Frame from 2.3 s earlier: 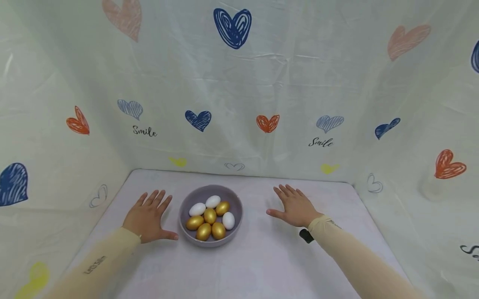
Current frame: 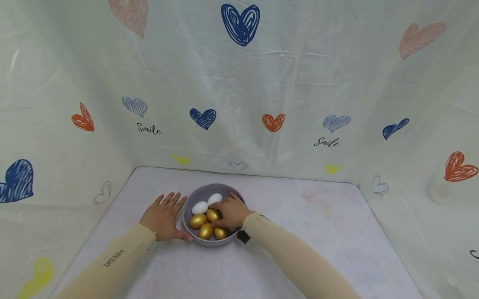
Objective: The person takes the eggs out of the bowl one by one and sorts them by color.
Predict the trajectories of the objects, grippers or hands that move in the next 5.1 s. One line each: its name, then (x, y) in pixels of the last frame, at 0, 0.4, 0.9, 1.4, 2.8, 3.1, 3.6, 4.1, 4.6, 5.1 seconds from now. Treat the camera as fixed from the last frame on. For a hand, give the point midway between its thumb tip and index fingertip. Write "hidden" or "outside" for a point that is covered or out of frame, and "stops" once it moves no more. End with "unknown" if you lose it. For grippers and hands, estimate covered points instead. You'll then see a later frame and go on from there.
golden egg: (213, 215) (214, 218) (211, 212) (221, 202) (267, 207) (267, 209) stops
right hand: (207, 218) (207, 220) (204, 215) (214, 204) (263, 209) (263, 210) (262, 211) (264, 211) (272, 205) (252, 196)

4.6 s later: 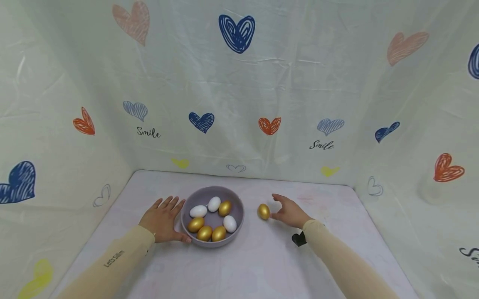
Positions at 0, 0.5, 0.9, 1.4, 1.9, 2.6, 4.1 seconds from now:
golden egg: (219, 233) (219, 233) (219, 233) (217, 236) (217, 231) (216, 227) (269, 197)
right hand: (269, 207) (250, 198) (219, 210) (208, 228) (210, 230) (211, 229) (265, 198)

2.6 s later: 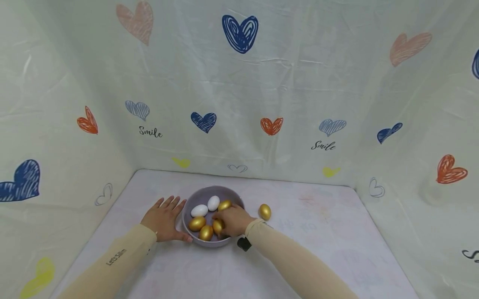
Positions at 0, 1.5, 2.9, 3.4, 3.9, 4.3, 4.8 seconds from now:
golden egg: (218, 227) (270, 197) (281, 212) stops
right hand: (212, 229) (266, 198) (277, 213) (278, 213) (278, 212) (279, 213) (288, 205)

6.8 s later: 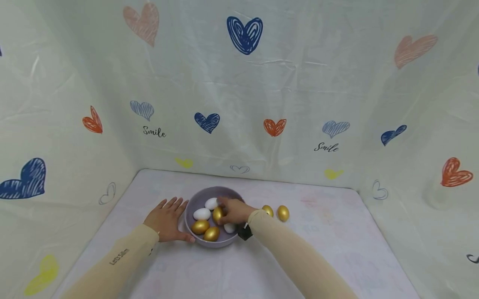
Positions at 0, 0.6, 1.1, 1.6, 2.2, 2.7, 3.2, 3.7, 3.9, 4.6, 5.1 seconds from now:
golden egg: (218, 215) (215, 220) (217, 222) (218, 223) (217, 209) (235, 201) (274, 198) (299, 204) (301, 208) (297, 213) (297, 213)
right hand: (214, 213) (210, 222) (211, 226) (212, 227) (212, 212) (230, 205) (271, 201) (296, 206) (298, 209) (295, 215) (294, 215)

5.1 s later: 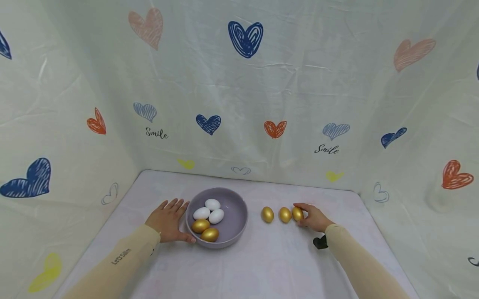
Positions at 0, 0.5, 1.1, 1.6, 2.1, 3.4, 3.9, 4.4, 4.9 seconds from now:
right hand: (295, 217) (296, 217) (301, 219) (303, 201) (245, 201) (211, 233) stops

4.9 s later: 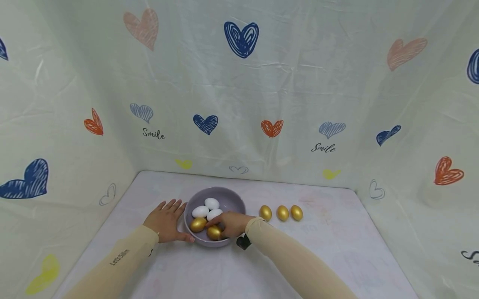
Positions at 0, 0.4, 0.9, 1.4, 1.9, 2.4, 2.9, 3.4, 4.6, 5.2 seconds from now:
golden egg: (214, 233) (215, 232) (216, 223) (224, 213) (253, 205) (286, 197) (307, 201) (310, 207) (308, 212) (310, 213)
right hand: (210, 235) (209, 236) (211, 225) (219, 216) (249, 208) (283, 199) (304, 202) (308, 208) (307, 214) (316, 213)

